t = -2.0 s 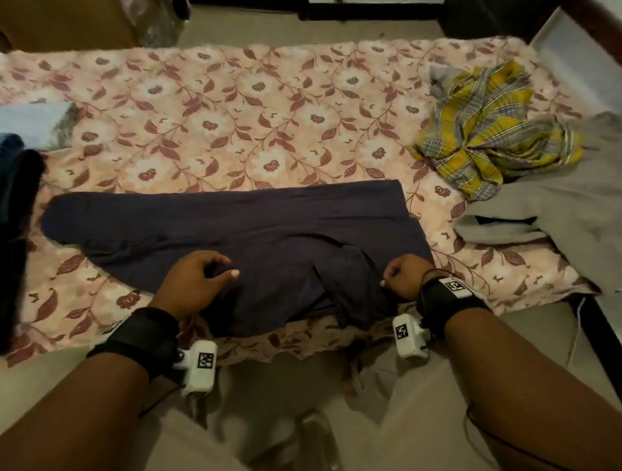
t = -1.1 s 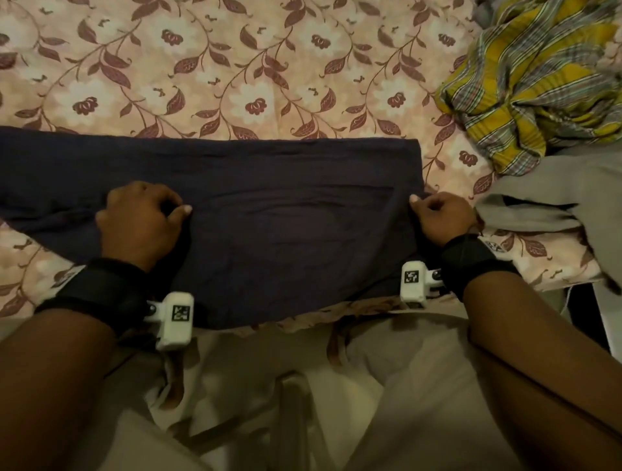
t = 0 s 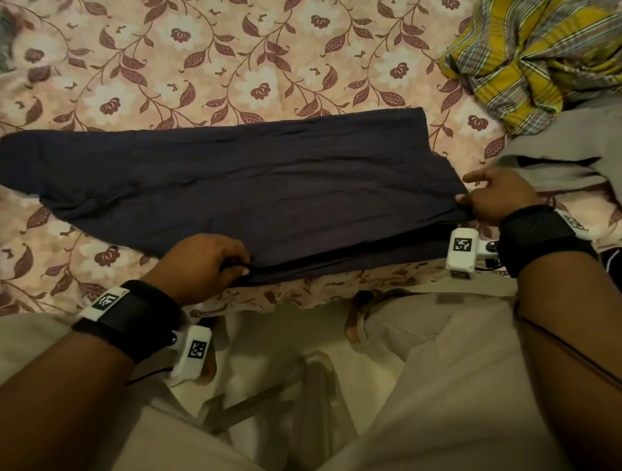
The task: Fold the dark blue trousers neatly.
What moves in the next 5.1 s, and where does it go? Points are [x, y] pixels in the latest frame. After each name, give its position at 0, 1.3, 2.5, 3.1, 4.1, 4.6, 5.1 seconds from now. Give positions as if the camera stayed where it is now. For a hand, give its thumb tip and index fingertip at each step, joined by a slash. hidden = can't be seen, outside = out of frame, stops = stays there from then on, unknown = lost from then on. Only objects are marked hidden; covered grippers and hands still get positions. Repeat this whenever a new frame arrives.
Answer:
dark blue trousers: [272, 194] [278, 194] [241, 184] [289, 185] [315, 165] [306, 183] [315, 189]
left hand: [245, 272]/[248, 265] [275, 254]/[238, 202] [81, 184]/[55, 185] [176, 193]/[170, 152] [155, 137]/[149, 116] [201, 191]/[200, 152] [207, 210]/[195, 142]
right hand: [455, 196]/[463, 179] [317, 230]/[337, 180] [258, 186]/[273, 174] [229, 196]/[242, 181] [262, 144]/[264, 137] [198, 180]/[210, 135] [223, 177]/[261, 126]

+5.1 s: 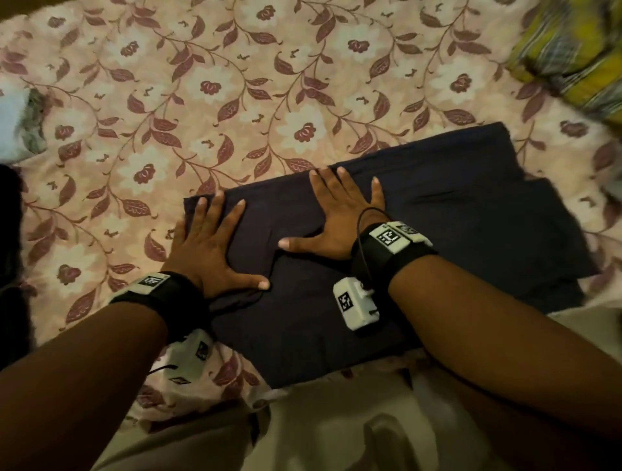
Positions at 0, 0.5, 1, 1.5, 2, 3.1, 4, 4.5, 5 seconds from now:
dark blue trousers: [389, 238] [363, 258] [380, 247] [481, 254] [442, 233] [434, 230] [329, 307] [323, 295] [419, 339]
left hand: [265, 281]/[239, 200] [268, 282]/[239, 198] [209, 291]/[203, 298] [390, 271]/[397, 238] [350, 163]/[341, 169] [380, 228]/[345, 167] [215, 361]/[210, 364] [232, 308]/[225, 307] [408, 364]/[445, 346]
right hand: [281, 241]/[312, 172] [405, 168]/[445, 133] [320, 339]/[366, 242] [386, 233]/[361, 241] [415, 244]/[411, 240] [362, 292]/[396, 227] [365, 398]/[371, 330] [296, 358]/[314, 287] [433, 346]/[421, 316]

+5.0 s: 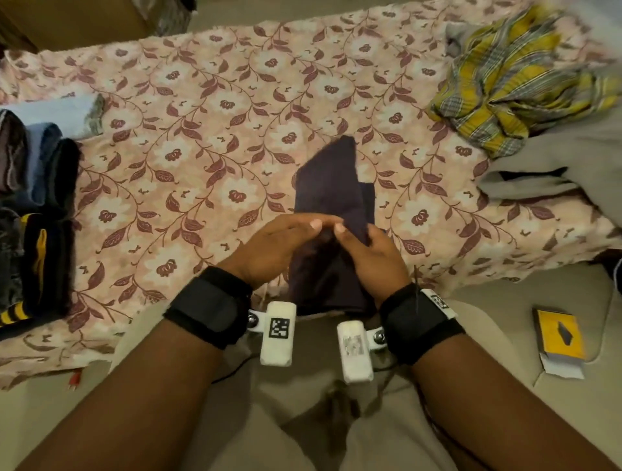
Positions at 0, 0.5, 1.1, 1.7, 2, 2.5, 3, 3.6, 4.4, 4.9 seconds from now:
dark blue trousers: [332, 228] [344, 241] [342, 222] [268, 254] [269, 251] stops
left hand: [319, 224]/[340, 220] [334, 255]/[304, 248] [306, 232]/[330, 223] [222, 284]/[228, 284] [201, 276]/[207, 261] [263, 250]/[264, 223] [227, 228]/[192, 222] [212, 267]/[188, 253] [198, 302]/[194, 306] [185, 297]/[185, 297]
right hand: [336, 225]/[338, 224] [360, 258]/[380, 249] [360, 235]/[346, 236] [328, 223]/[363, 217] [306, 230]/[324, 237] [265, 251]/[267, 213] [285, 228]/[321, 189] [301, 250]/[332, 213] [345, 256]/[355, 258] [350, 257]/[358, 262]

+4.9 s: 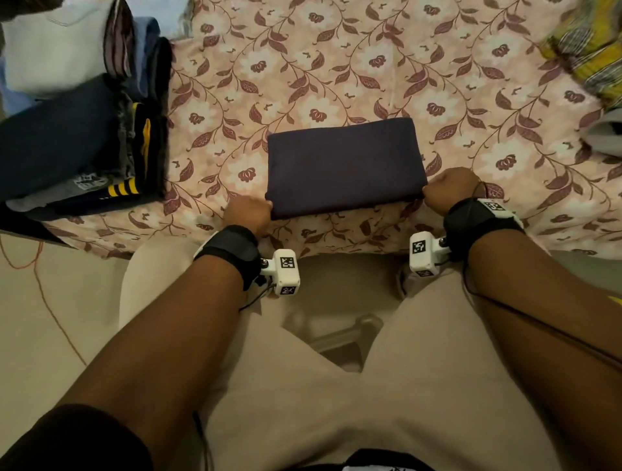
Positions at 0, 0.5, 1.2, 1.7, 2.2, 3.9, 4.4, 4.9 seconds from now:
dark blue trousers: [345, 167] [344, 167] [342, 164] [342, 164] [345, 166] [347, 197] [349, 170] outside
left hand: [266, 200]/[263, 201] [273, 130]/[278, 145] [345, 169]/[346, 142] [336, 153]/[304, 122] [304, 182]/[263, 176] [289, 181]/[297, 195] [303, 190]/[293, 180] outside
right hand: [427, 187]/[432, 194] [407, 114]/[411, 130] [344, 167]/[347, 130] [366, 152]/[407, 116] [396, 190]/[436, 166] [396, 179]/[401, 170] unknown

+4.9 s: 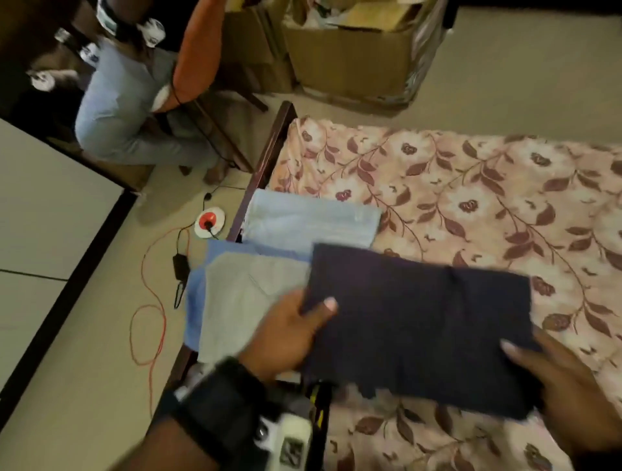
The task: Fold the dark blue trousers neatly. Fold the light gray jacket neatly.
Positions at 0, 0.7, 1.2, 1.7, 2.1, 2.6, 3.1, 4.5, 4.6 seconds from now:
dark blue trousers: [418, 325] [311, 221] [318, 212] stops
left hand: [338, 302]/[345, 294] [278, 241]/[291, 226] [368, 302]/[379, 290] outside outside outside outside outside outside
right hand: [494, 332]/[488, 311] [340, 249]/[343, 226] [397, 345]/[397, 307] outside outside outside outside unknown

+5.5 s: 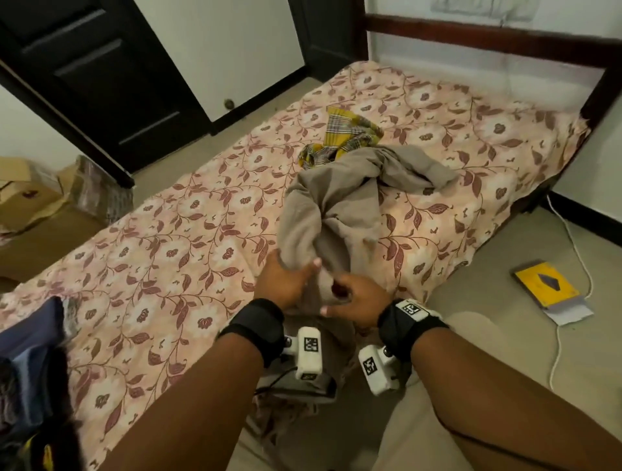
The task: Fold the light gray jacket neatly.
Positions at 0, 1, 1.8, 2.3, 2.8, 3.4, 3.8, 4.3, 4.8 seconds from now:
light gray zip jacket: [335, 218] [250, 359] [316, 314] [315, 308] [266, 263] outside [145, 103] [136, 61] [166, 171]
left hand: [315, 259]/[291, 251] [134, 367]/[168, 355] [265, 347]/[265, 376] [254, 350]/[254, 344] [86, 271]/[78, 246] unknown
right hand: [319, 312]/[320, 280] [275, 358]/[279, 287] [349, 270]/[369, 235] [327, 256]/[337, 222] [352, 188]/[358, 191] unknown

